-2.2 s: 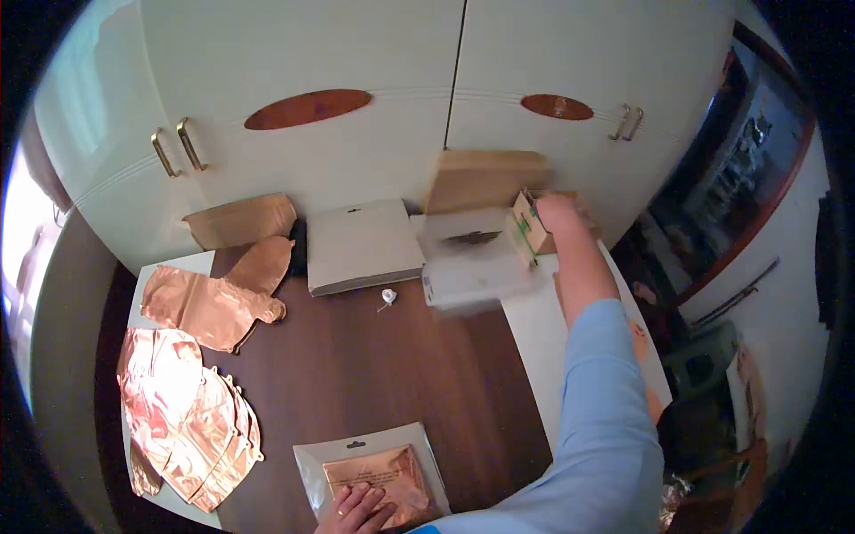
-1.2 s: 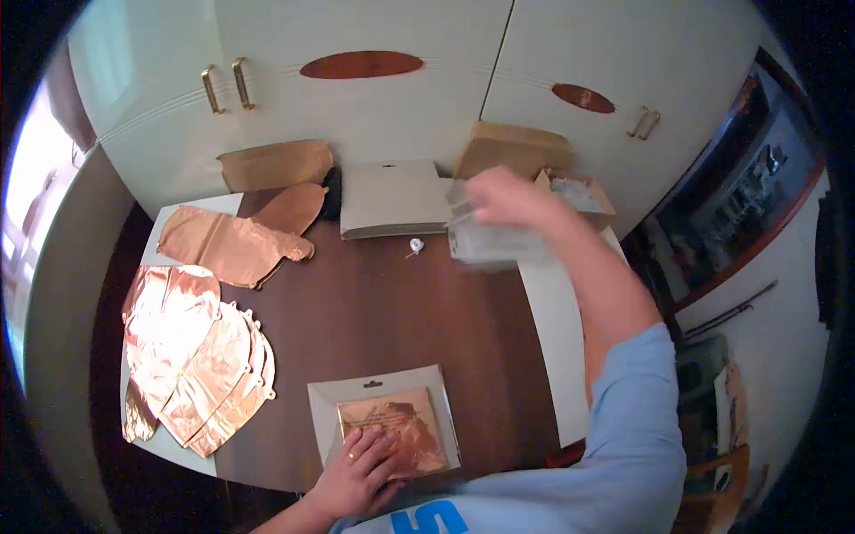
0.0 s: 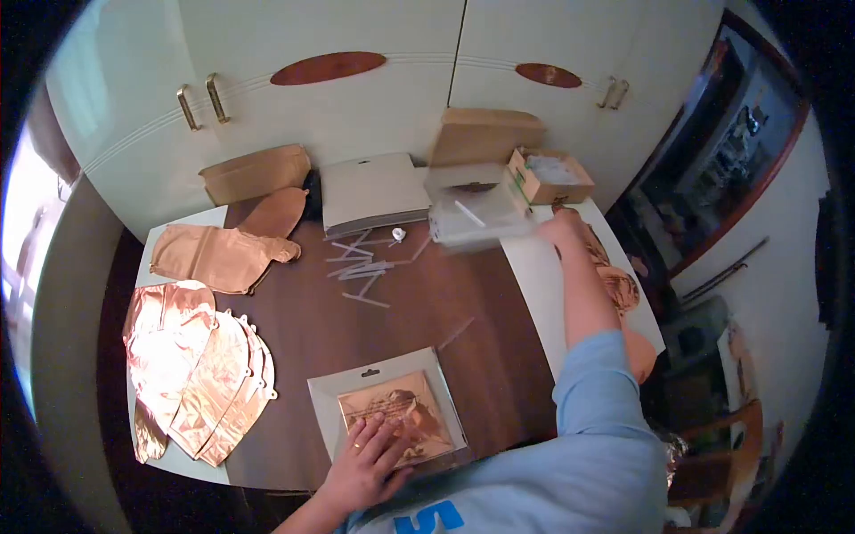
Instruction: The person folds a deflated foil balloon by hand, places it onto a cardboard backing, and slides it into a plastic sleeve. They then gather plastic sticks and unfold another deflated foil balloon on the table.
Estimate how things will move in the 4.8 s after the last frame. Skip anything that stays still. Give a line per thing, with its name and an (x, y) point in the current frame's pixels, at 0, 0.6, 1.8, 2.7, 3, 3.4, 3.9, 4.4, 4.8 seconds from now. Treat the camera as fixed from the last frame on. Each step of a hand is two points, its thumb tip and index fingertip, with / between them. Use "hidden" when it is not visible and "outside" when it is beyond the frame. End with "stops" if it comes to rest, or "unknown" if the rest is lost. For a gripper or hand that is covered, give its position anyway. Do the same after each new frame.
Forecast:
bunch of translucent plastic sticks: (361, 263) (361, 263) (377, 256) (374, 240) (374, 240) (370, 240) (366, 242) (375, 244) (375, 244)
single translucent plastic stick: hidden hidden hidden hidden hidden (417, 241) (411, 223) (457, 336) (481, 454)
left hand: (408, 471)/(408, 439) (449, 428)/(437, 410) (357, 267)/(349, 264) (391, 270)/(388, 263) (379, 271)/(376, 260) (384, 266)/(380, 252) (388, 269)/(386, 256) (394, 436)/(391, 418) (437, 454)/(438, 443)
right hand: (545, 228)/(555, 218) (483, 218)/(489, 214) (428, 227)/(432, 229) (439, 221)/(442, 223) (420, 222)/(423, 223) (421, 222)/(428, 224) (411, 233)/(416, 235) (471, 352)/(462, 347) (496, 475)/(490, 465)

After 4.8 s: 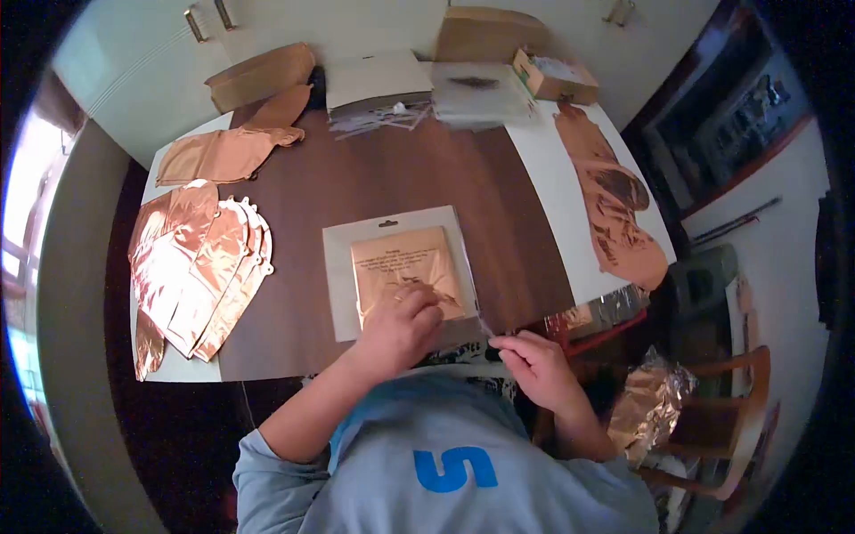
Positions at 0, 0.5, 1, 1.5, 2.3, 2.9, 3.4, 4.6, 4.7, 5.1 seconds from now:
single translucent plastic stick: (486, 330) (481, 323) (478, 312) (473, 327) (456, 302) hidden hidden hidden hidden hidden
left hand: (438, 330)/(439, 314) (443, 322)/(442, 311) (443, 320)/(443, 310) (443, 321)/(442, 311) (439, 329)/(440, 317) (448, 356)/(457, 329) (446, 359)/(454, 333) (291, 411)/(293, 410) (294, 443)/(293, 448) (306, 459)/(304, 468)
right hand: (502, 355)/(496, 343) (485, 342)/(488, 332) (485, 343)/(483, 333) (486, 353)/(484, 340) (476, 316)/(481, 293) (485, 344)/(487, 331) (484, 343)/(487, 334) (458, 362)/(465, 352) stops

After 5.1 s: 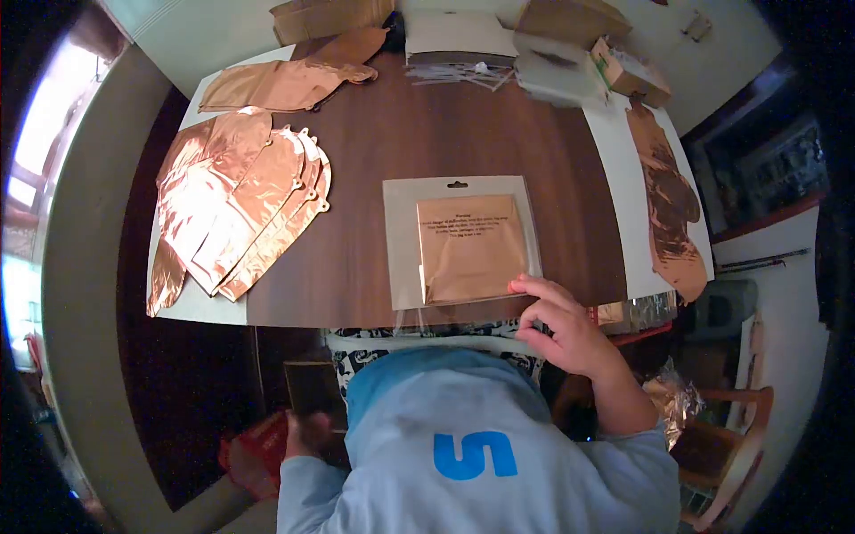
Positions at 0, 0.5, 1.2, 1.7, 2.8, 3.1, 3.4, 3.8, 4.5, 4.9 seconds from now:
clear sleeve with card and folded copper balloon: (462, 242) (464, 241) (473, 272) (464, 262) (590, 372) (622, 358) (601, 376) (569, 264) (505, 241) (508, 239)
left hand: (313, 416)/(308, 424) (314, 412)/(305, 416) (410, 338)/(405, 340) (420, 333)/(416, 309) (428, 343)/(432, 334) (408, 349)/(413, 340) (475, 378)/(486, 357) (484, 311)/(475, 261) (434, 295)/(439, 271) (440, 289)/(443, 274)
right hand: (521, 334)/(528, 328) (536, 335)/(541, 321) (528, 328)/(538, 319) (522, 303)/(542, 263) (623, 361)/(626, 352) (643, 354)/(641, 350) (634, 364)/(628, 359) (610, 253)/(608, 239) (527, 301)/(535, 258) (486, 292)/(500, 235)

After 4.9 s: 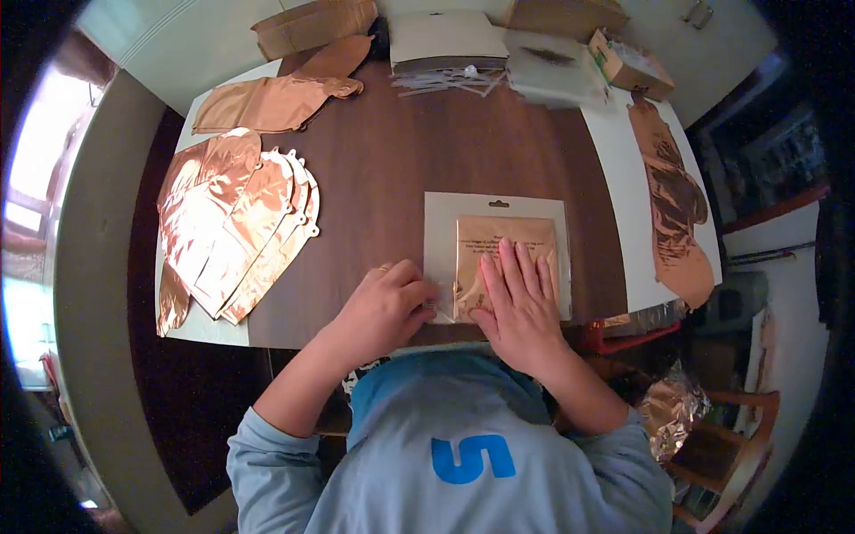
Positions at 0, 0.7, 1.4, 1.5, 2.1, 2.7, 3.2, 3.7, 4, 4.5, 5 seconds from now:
clear sleeve with card and folded copper balloon: (497, 259) (498, 259) (497, 259) (496, 258) (500, 262) (576, 383) hidden hidden hidden hidden hidden
stack of shiny copper foil letter balloons: (234, 224) (234, 224) (234, 224) (234, 224) (234, 224) (234, 224) (234, 224) (234, 224) (224, 226) stops
left hand: (428, 313)/(430, 298) (437, 319)/(444, 298) (474, 382)/(492, 337) (454, 364)/(462, 309) (466, 356)/(479, 304) (449, 392)/(473, 379) (401, 388)/(411, 378) (199, 263)/(179, 246) (196, 235)/(197, 240) (285, 239)/(280, 234) (275, 322)/(269, 302)
right hand: (476, 312)/(489, 255) (474, 312)/(489, 255) (478, 310)/(489, 256) (475, 311)/(488, 255) (557, 214)/(557, 181) (625, 375)/(623, 363) (639, 305)/(641, 302) (550, 380)/(552, 378) (409, 312)/(417, 305) (280, 229)/(287, 242) (298, 222)/(306, 227)

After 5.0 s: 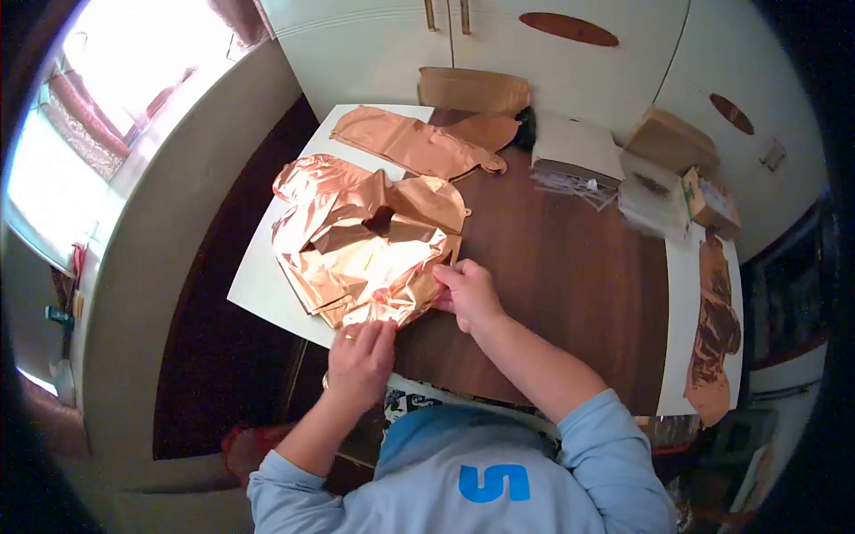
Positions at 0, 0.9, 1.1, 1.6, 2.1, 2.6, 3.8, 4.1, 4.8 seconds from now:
copper foil letter A balloon: (394, 267) (382, 279) (382, 274) (386, 273) (393, 269) (388, 272) (519, 244) (580, 288) (529, 313)
left hand: (388, 340)/(394, 323) (387, 364)/(368, 336) (396, 370)/(372, 336) (354, 366)/(352, 348) (347, 339)/(346, 333) (341, 323)/(339, 317) (360, 213)/(344, 191) (415, 204)/(408, 172) (522, 320)/(532, 296)
right hand: (434, 266)/(437, 272) (412, 241)/(406, 257) (411, 233)/(410, 239) (433, 250)/(426, 252) (439, 266)/(453, 268) (368, 292)/(371, 291) (580, 347)/(562, 343) (628, 333)/(614, 318) (587, 306)/(579, 285)

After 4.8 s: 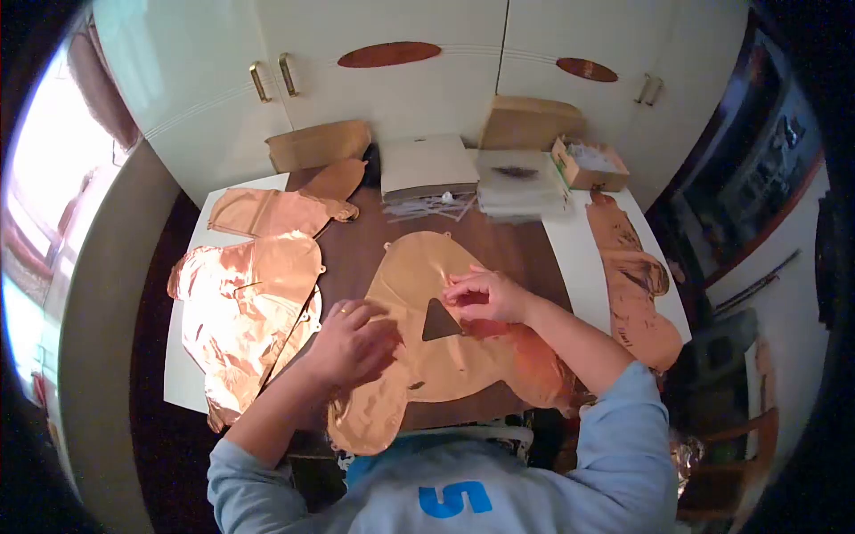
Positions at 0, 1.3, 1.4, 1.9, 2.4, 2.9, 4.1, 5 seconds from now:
copper foil letter A balloon: (434, 334) (403, 334) stops
long copper foil balloon: (631, 278) (623, 268) (622, 264) (706, 324) (715, 334) (450, 317) (434, 317) (434, 317)
left hand: (389, 355)/(391, 330) (606, 272)/(611, 253) (614, 267)/(614, 243) (609, 286)/(602, 238) (594, 272)/(587, 239) (380, 350)/(376, 315) (334, 205)/(335, 205) (328, 207)/(333, 200)
right hand: (462, 318)/(449, 301) (618, 237)/(618, 238) (618, 236)/(618, 237) (753, 321)/(751, 309) (727, 296)/(723, 288) (419, 239)/(426, 243) (354, 214)/(352, 211) (343, 195)/(345, 196)

